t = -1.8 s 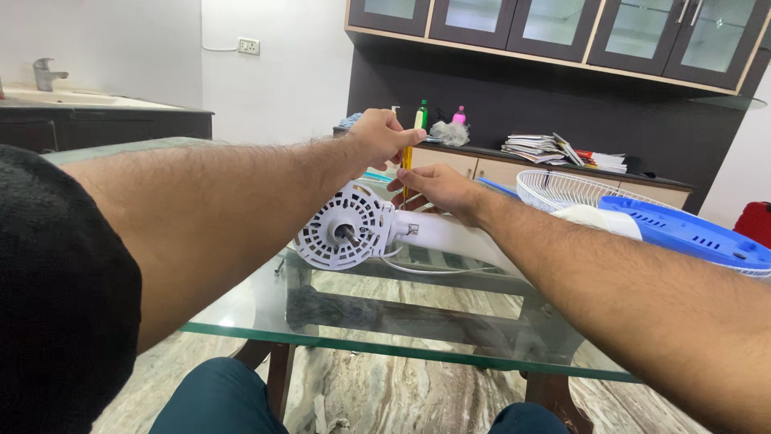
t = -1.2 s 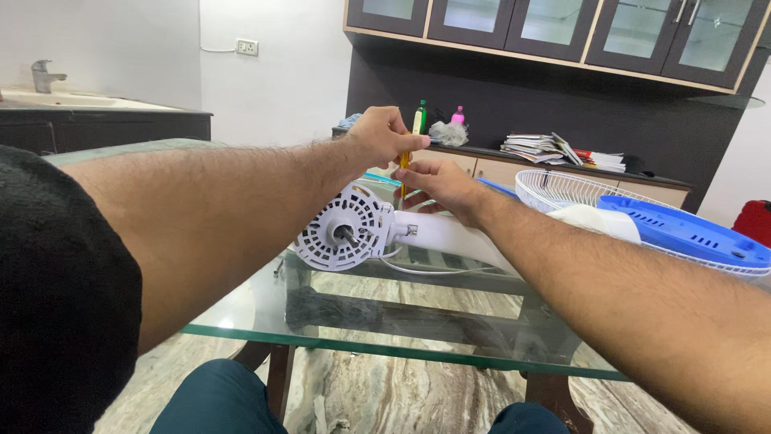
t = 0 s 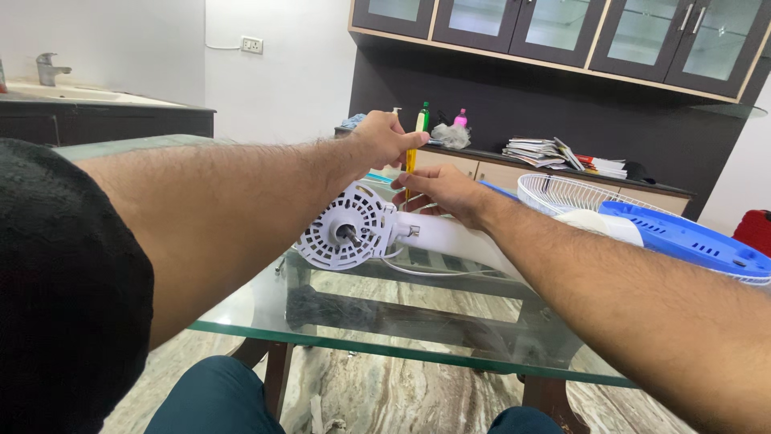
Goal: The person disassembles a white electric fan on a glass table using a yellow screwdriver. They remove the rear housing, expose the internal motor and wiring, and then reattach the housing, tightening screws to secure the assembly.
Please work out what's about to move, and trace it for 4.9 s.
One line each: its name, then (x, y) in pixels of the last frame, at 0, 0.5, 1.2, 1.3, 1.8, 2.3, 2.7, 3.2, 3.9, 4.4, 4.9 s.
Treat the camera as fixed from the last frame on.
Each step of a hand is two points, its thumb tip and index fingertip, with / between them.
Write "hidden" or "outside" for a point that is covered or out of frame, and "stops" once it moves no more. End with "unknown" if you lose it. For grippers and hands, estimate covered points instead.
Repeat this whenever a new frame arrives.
yellow screwdriver: (410, 165) (407, 167) (407, 164) (412, 164) (416, 161) (450, 153) (450, 134) (422, 131) (421, 126) (413, 123) (412, 123)
white fan body with motor: (412, 230) (412, 230) (412, 230) (412, 230) (412, 230) (416, 231) (415, 220) (411, 198) (413, 191) stops
left hand: (425, 135)/(402, 147) (425, 146)/(407, 151) (423, 132)/(405, 145) (420, 129)/(411, 145) (422, 130)/(409, 149) (400, 225)/(376, 221) (399, 222)/(379, 211) (394, 208)/(375, 200) (397, 206)/(380, 196) stops
right hand: (403, 177)/(394, 190) (400, 178)/(398, 186) (403, 175)/(403, 183) (405, 174)/(400, 183) (407, 175)/(406, 179) (443, 155)/(439, 158) (444, 135)/(450, 128) (415, 135)/(427, 111) (413, 130)/(423, 90) (409, 108)/(414, 99) (412, 108)/(416, 100)

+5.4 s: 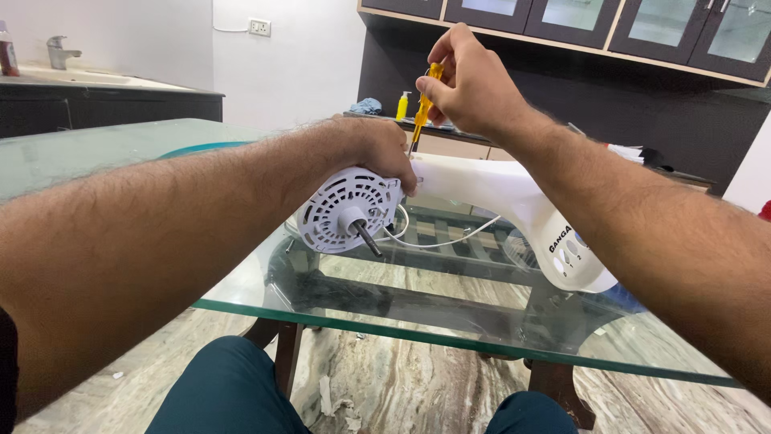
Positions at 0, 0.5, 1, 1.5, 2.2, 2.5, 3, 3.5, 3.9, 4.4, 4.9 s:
right hand: (421, 81)/(436, 62) (434, 84)/(422, 71) (419, 70)/(427, 63) (431, 73)/(422, 69) (422, 71)/(421, 69) (440, 69)/(422, 69) (429, 72)/(432, 65) (434, 73)/(427, 66) (424, 72)/(416, 65) (415, 72)/(415, 68) (435, 70)/(434, 67)

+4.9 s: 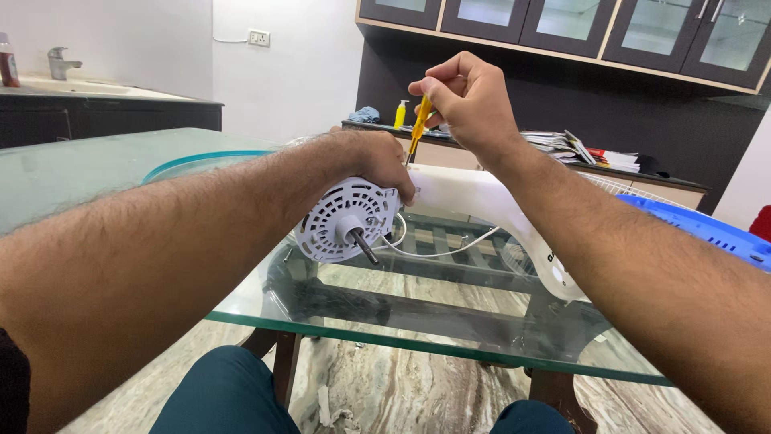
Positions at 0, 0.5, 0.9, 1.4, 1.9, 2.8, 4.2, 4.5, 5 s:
right hand: (431, 81)/(430, 78) (414, 84)/(418, 81) (422, 85)/(430, 82) (416, 87)/(424, 84) (420, 87)/(428, 86) (414, 86)/(419, 84) (415, 91)/(419, 83) (429, 89)/(418, 79) (420, 90)/(416, 81)

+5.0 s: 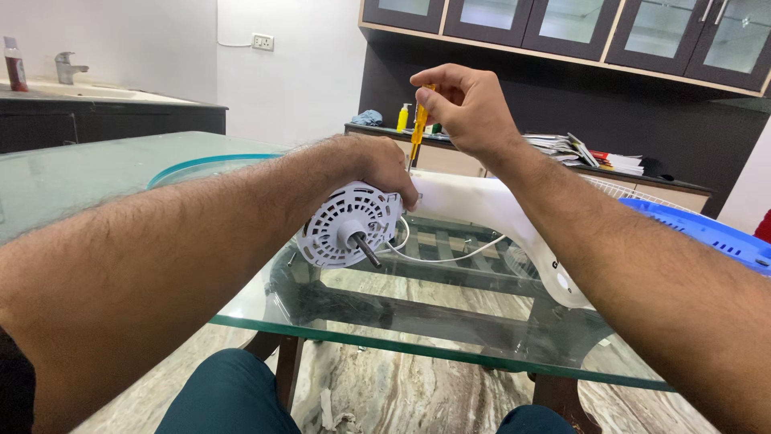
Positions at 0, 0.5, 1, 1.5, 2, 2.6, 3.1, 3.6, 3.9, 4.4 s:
yellow screwdriver: (420, 124) (418, 125) (419, 124) (420, 125) (417, 125) (425, 129) (426, 127) (429, 142) (431, 147) (434, 136)
white fan body with motor: (428, 193) (428, 192) (426, 193) (428, 193) (428, 193) (429, 192) (428, 188) (425, 165) (419, 156) (420, 153)
left hand: (405, 209)/(391, 200) (405, 208)/(389, 199) (405, 209)/(390, 202) (407, 208)/(390, 202) (406, 209)/(390, 201) (407, 209)/(392, 201) (407, 207)/(391, 190) (405, 186)/(387, 167) (404, 184)/(380, 158) (405, 182)/(379, 157)
right hand: (421, 95)/(417, 86) (414, 97)/(410, 87) (428, 94)/(428, 84) (414, 101)/(429, 87) (424, 97)/(410, 86) (422, 93)/(434, 89) (417, 100)/(433, 106) (437, 132)/(452, 156) (442, 147)/(441, 168) (429, 134)/(451, 152)

